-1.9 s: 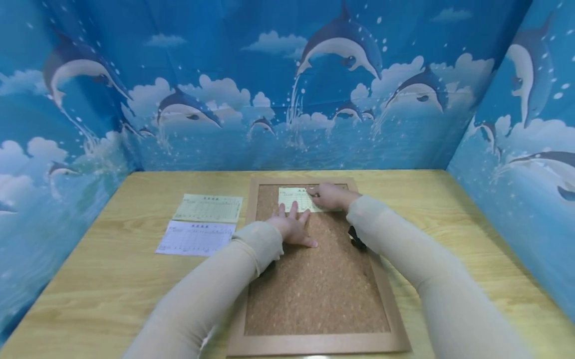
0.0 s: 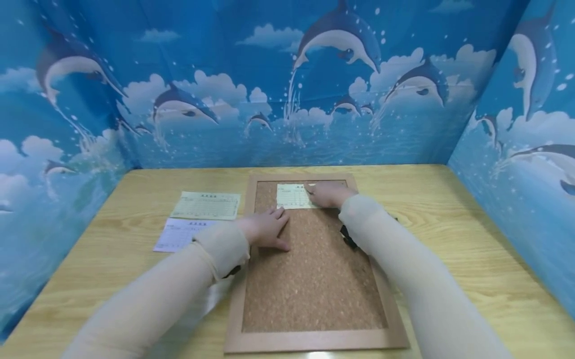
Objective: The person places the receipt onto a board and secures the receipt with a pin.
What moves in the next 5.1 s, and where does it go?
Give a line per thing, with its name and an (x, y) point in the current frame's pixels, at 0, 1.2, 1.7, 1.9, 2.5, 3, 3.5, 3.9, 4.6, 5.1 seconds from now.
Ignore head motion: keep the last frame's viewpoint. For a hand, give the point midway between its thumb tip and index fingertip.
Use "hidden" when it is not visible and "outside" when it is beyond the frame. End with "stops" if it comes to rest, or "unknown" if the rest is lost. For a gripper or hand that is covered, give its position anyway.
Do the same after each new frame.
left hand: (291, 230) (277, 242) (263, 229) (256, 231) (226, 235) (202, 238) (192, 240) (193, 241) unknown
right hand: (305, 190) (323, 226) (311, 227) (305, 229) (287, 229) (275, 228) (271, 227) (268, 229) (261, 237) (243, 249)

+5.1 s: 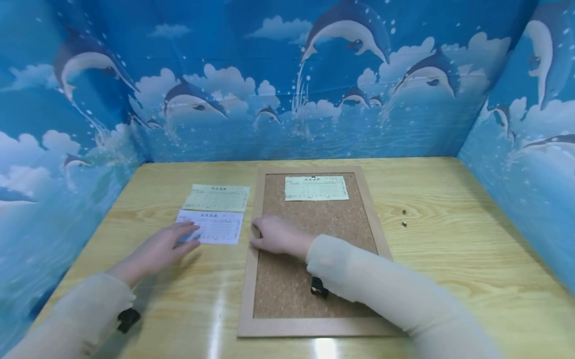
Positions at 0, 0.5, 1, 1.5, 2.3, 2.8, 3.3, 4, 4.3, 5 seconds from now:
left hand: (199, 235) (191, 234) (181, 231) (187, 234) (185, 230) (170, 234) (168, 234) (175, 233) (175, 229) (180, 226)
right hand: (252, 240) (247, 239) (247, 244) (242, 242) (241, 241) (242, 242) (237, 237) (241, 225) (245, 224) (250, 223)

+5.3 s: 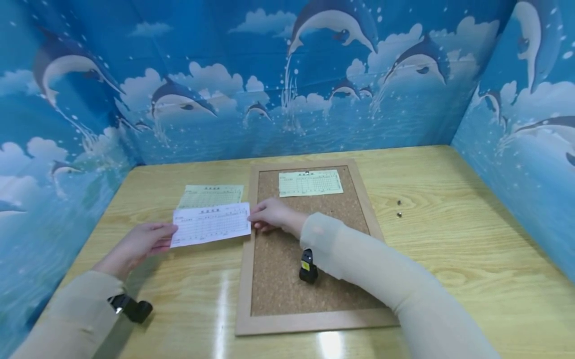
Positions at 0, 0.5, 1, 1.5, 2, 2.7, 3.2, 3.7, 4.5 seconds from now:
white paper receipt: (211, 224) (218, 224) (222, 225) (229, 224) (233, 223) (240, 219) (247, 219) (253, 218) (263, 215)
left hand: (175, 227) (183, 228) (187, 229) (195, 228) (200, 226) (206, 223) (211, 221) (216, 221) (227, 218)
right hand: (247, 220) (253, 221) (258, 223) (264, 221) (269, 219) (276, 217) (283, 216) (288, 215) (299, 213)

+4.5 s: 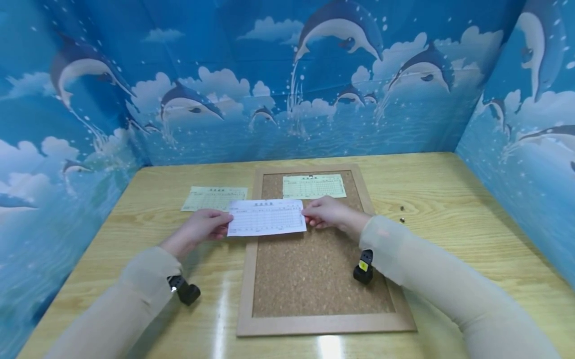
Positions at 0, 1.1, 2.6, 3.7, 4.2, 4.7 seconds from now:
white paper receipt: (267, 217) (281, 216) (301, 212) (316, 217) stops
left hand: (231, 220) (246, 220) (267, 215) (287, 219) (304, 238) unknown
right hand: (302, 216) (315, 215) (334, 211) (350, 216) (338, 219) (339, 222)

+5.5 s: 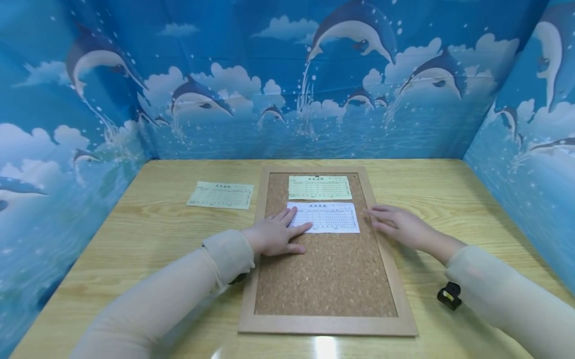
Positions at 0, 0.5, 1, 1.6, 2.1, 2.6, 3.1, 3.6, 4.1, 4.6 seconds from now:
right hand: (370, 217) (386, 212) (404, 212) (412, 226) (411, 229) (411, 230) (406, 229) (403, 227) (402, 227) (405, 223)

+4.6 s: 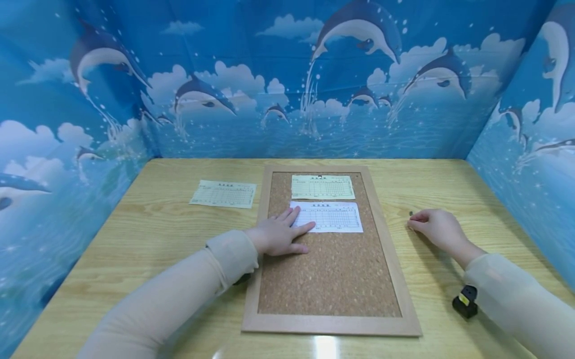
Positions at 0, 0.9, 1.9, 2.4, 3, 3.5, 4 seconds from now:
small metal pushpin: (409, 223) (401, 219) (378, 207) (365, 203) (348, 200) (340, 200) (333, 199)
right hand: (408, 223) (401, 218) (377, 208) (365, 205) (348, 202) (340, 199) (332, 200)

